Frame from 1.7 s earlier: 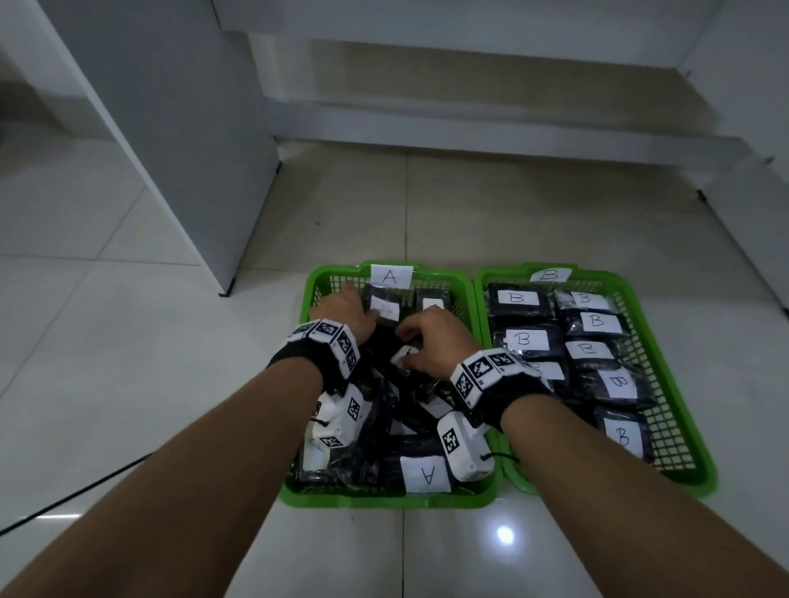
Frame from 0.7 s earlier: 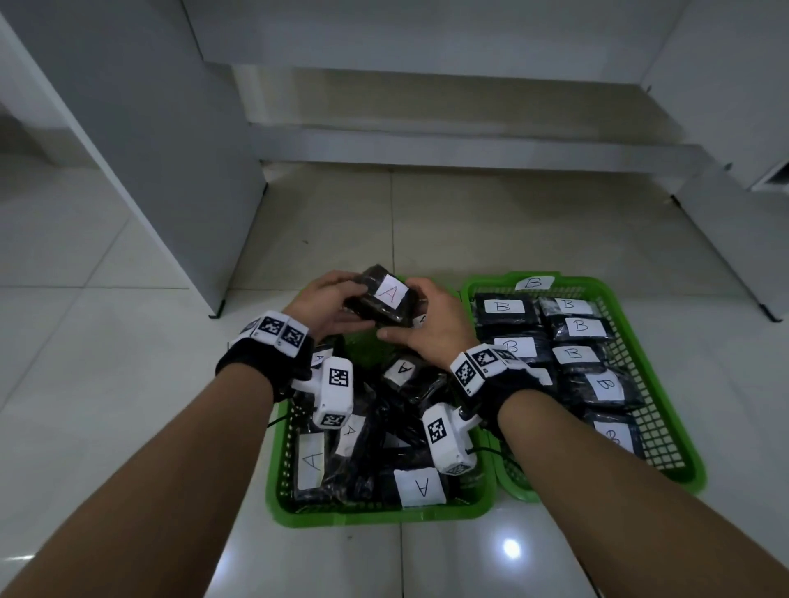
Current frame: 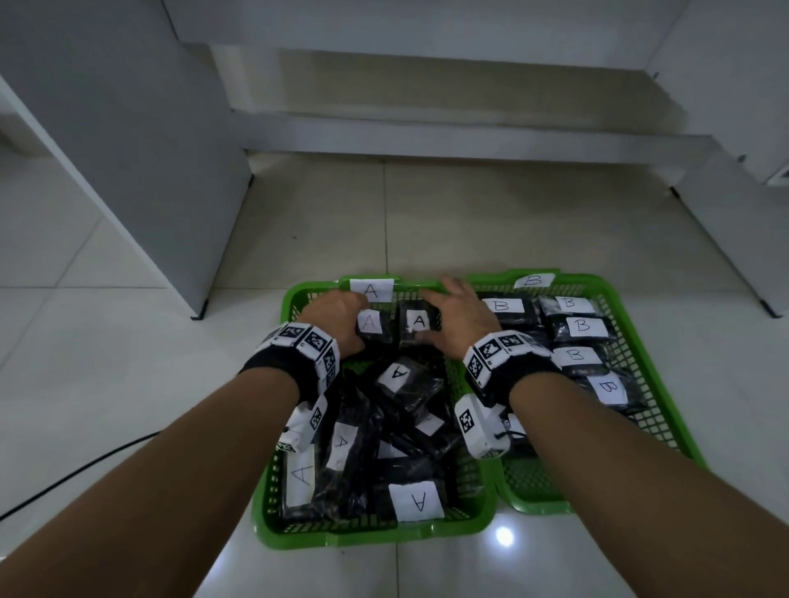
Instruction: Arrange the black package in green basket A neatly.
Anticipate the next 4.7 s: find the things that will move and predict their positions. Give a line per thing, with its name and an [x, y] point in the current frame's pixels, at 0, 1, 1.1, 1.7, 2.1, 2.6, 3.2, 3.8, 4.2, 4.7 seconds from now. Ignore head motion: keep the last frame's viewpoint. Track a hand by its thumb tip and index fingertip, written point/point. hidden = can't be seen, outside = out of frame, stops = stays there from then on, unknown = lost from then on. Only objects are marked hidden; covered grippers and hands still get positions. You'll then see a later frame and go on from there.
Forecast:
black package with small blue A label: hidden [324, 360] [334, 364] [305, 311] [327, 314] [285, 316] [283, 300] [319, 343] [322, 343] [315, 368]
small black package labeled A: hidden hidden hidden [312, 395] [312, 395] [312, 395] [329, 382] [377, 350] [384, 328] [391, 312]
left hand: [364, 340]/[365, 315] [322, 371]/[337, 336] [318, 412]/[343, 337] [331, 345]/[297, 266] [316, 343]/[318, 298] [307, 321]/[285, 270] [305, 303]/[273, 251] [332, 346]/[326, 315] [333, 363]/[330, 327] [363, 318]/[359, 283]
right hand: [416, 337]/[422, 289] [404, 330]/[409, 310] [381, 343]/[388, 333] [329, 326]/[342, 325] [360, 294]/[353, 293] [331, 366]/[335, 367] [344, 375]/[359, 376] [379, 349]/[401, 351] [388, 326]/[389, 326] [406, 316]/[410, 306]

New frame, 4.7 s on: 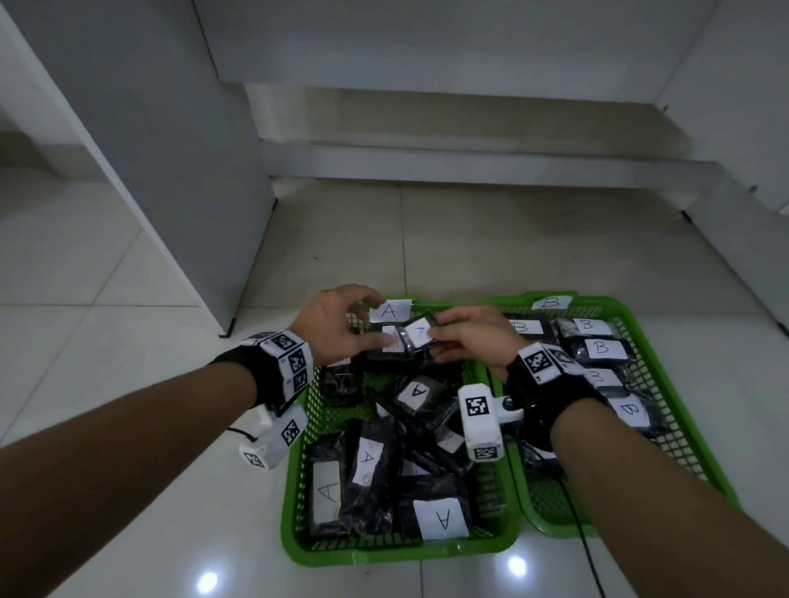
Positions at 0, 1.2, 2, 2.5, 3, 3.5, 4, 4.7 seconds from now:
small black package labeled A: [418, 333] hidden hidden [338, 335] stops
wide black package with bold A label: [417, 397] [449, 346] [367, 326] [405, 386] [401, 388] stops
slim black package with red A label: hidden hidden [416, 395] [482, 365] [443, 369] [421, 383] stops
left hand: [390, 339]/[384, 304] [397, 343]/[400, 344] [354, 360]/[352, 303] [386, 417]/[390, 355] [391, 411]/[403, 360] [396, 415]/[403, 375] [401, 415]/[398, 359] [402, 407]/[397, 353]
right hand: [430, 337]/[433, 327] [450, 363]/[459, 312] [431, 388]/[438, 403] [503, 355]/[507, 379] [421, 422]/[451, 395] [436, 421]/[442, 395] [440, 409]/[436, 372] [428, 416]/[440, 372]

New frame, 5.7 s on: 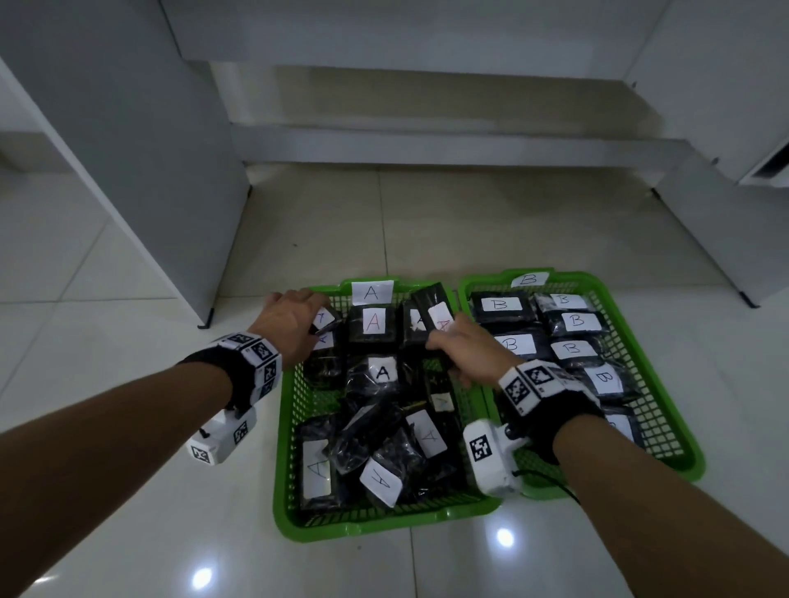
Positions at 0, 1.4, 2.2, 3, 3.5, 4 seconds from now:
slim black package with red A label: [435, 312] [367, 365] [410, 358] [418, 362] stops
slim black package with red A label: [425, 433] [425, 433] [425, 433] [421, 434] [429, 364] [411, 309]
left hand: [321, 333]/[327, 302] [377, 341]/[372, 342] [376, 381]/[388, 364] [387, 409]/[371, 400] [406, 384]/[392, 348] [392, 330]/[389, 290]
right hand: [424, 343]/[440, 340] [437, 389]/[434, 377] [429, 376]/[424, 342] [423, 436]/[435, 416] [422, 355]/[430, 346] [429, 338]/[451, 317]

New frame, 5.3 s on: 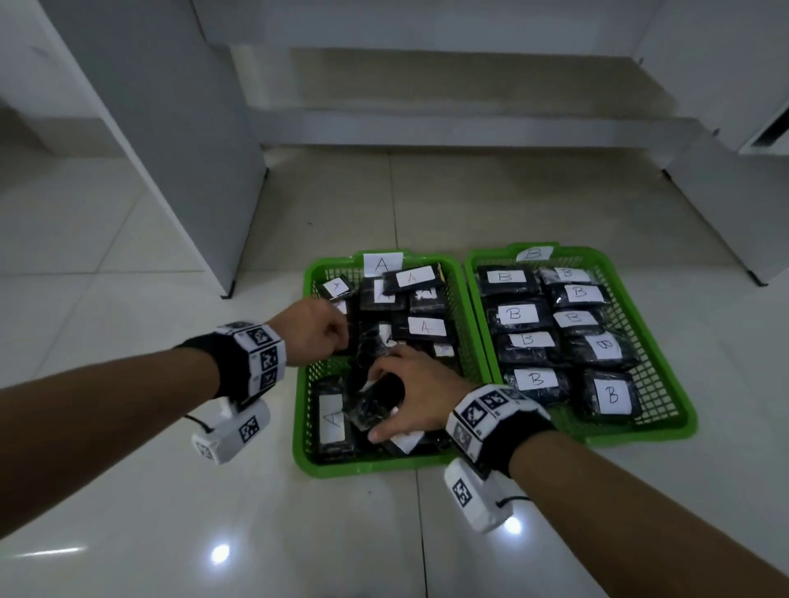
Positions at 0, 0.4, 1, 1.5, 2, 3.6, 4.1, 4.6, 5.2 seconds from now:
long crinkled black package labeled A: [376, 401] [396, 354] [402, 304] [451, 306] [461, 307] [394, 360] [393, 367] stops
shiny black package labeled A: hidden hidden hidden hidden hidden hidden outside outside [347, 399]
flat dark plastic-wrapped package: hidden hidden hidden hidden hidden outside outside [368, 548] [439, 402]
left hand: [330, 336]/[344, 346] [379, 390]/[368, 377] [406, 365]/[380, 331] [411, 374]/[411, 376] [441, 397]/[426, 370] [352, 346]/[335, 343] outside/[276, 569] outside/[309, 583] [330, 403]/[337, 385]
right hand: [371, 441]/[370, 384] [387, 401]/[401, 336] [401, 320]/[406, 319] [447, 345]/[464, 314] [459, 344]/[476, 324] [418, 393]/[416, 365] [382, 588]/[381, 555] [392, 570]/[379, 528] [461, 413]/[440, 389]

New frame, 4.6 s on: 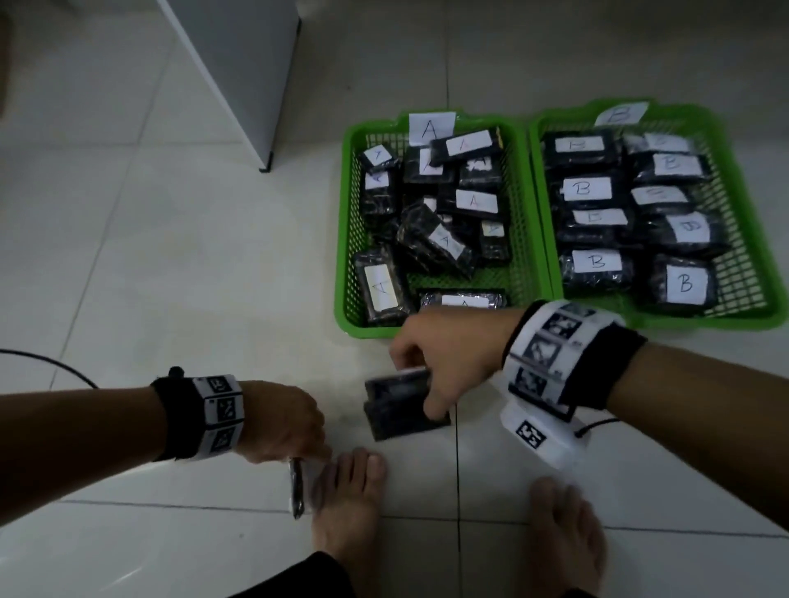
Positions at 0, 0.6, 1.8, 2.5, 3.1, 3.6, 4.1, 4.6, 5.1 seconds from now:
long crinkled black package labeled A: [438, 239] [438, 239] [492, 205] [444, 236] [421, 243] [415, 242] [429, 243] [429, 243] hidden
shiny black package labeled A: [297, 485] [388, 259] [421, 244] [379, 195] [378, 201] [374, 205] [423, 203] [407, 176] [412, 222]
flat dark plastic-wrapped package: [404, 403] [484, 282] [483, 301] stops
left hand: [352, 446]/[352, 430] [370, 265]/[377, 246] [415, 234]/[392, 217] [355, 177]/[338, 189] [353, 187]/[341, 201] [348, 197]/[345, 201] [416, 161]/[403, 169] [412, 118]/[395, 156] [397, 227]/[385, 190]
right hand: [427, 415]/[416, 381] [507, 288]/[487, 264] [484, 204]/[490, 210] [444, 270]/[448, 224] [430, 269]/[437, 240] [436, 257]/[422, 242] [417, 194]/[418, 192] [440, 171]/[434, 163] [412, 217]/[420, 227]

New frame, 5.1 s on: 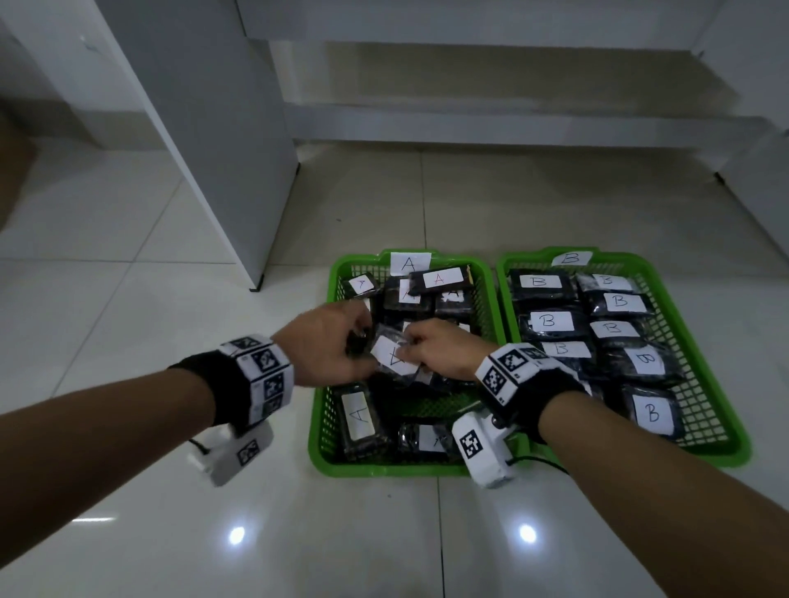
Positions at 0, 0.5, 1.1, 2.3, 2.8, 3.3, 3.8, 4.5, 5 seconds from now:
long crinkled black package labeled A: hidden hidden hidden [344, 407] [342, 397] [388, 374] [391, 352] [406, 372] [416, 353]
thick black package with long A label: [359, 417] [367, 419] [353, 372] [279, 302] [286, 305] [319, 332] [282, 316] [312, 321] [289, 332]
shiny black package labeled A: [396, 355] [403, 357] [409, 357] [458, 357] [458, 357] hidden hidden hidden hidden
left hand: [381, 361]/[370, 325] [371, 456]/[377, 369] [355, 340]/[371, 327] [284, 319]/[263, 266] [290, 323]/[272, 271] [326, 352]/[313, 296] [285, 330]/[267, 283] [319, 337]/[303, 286] [292, 347]/[275, 295]
right hand: [396, 349]/[403, 358] [407, 352]/[416, 363] [410, 354]/[418, 363] [364, 431]/[351, 390] [363, 424]/[352, 387] [417, 380]/[401, 353] [390, 385]/[401, 339] [401, 374]/[413, 341] [372, 437]/[354, 379]

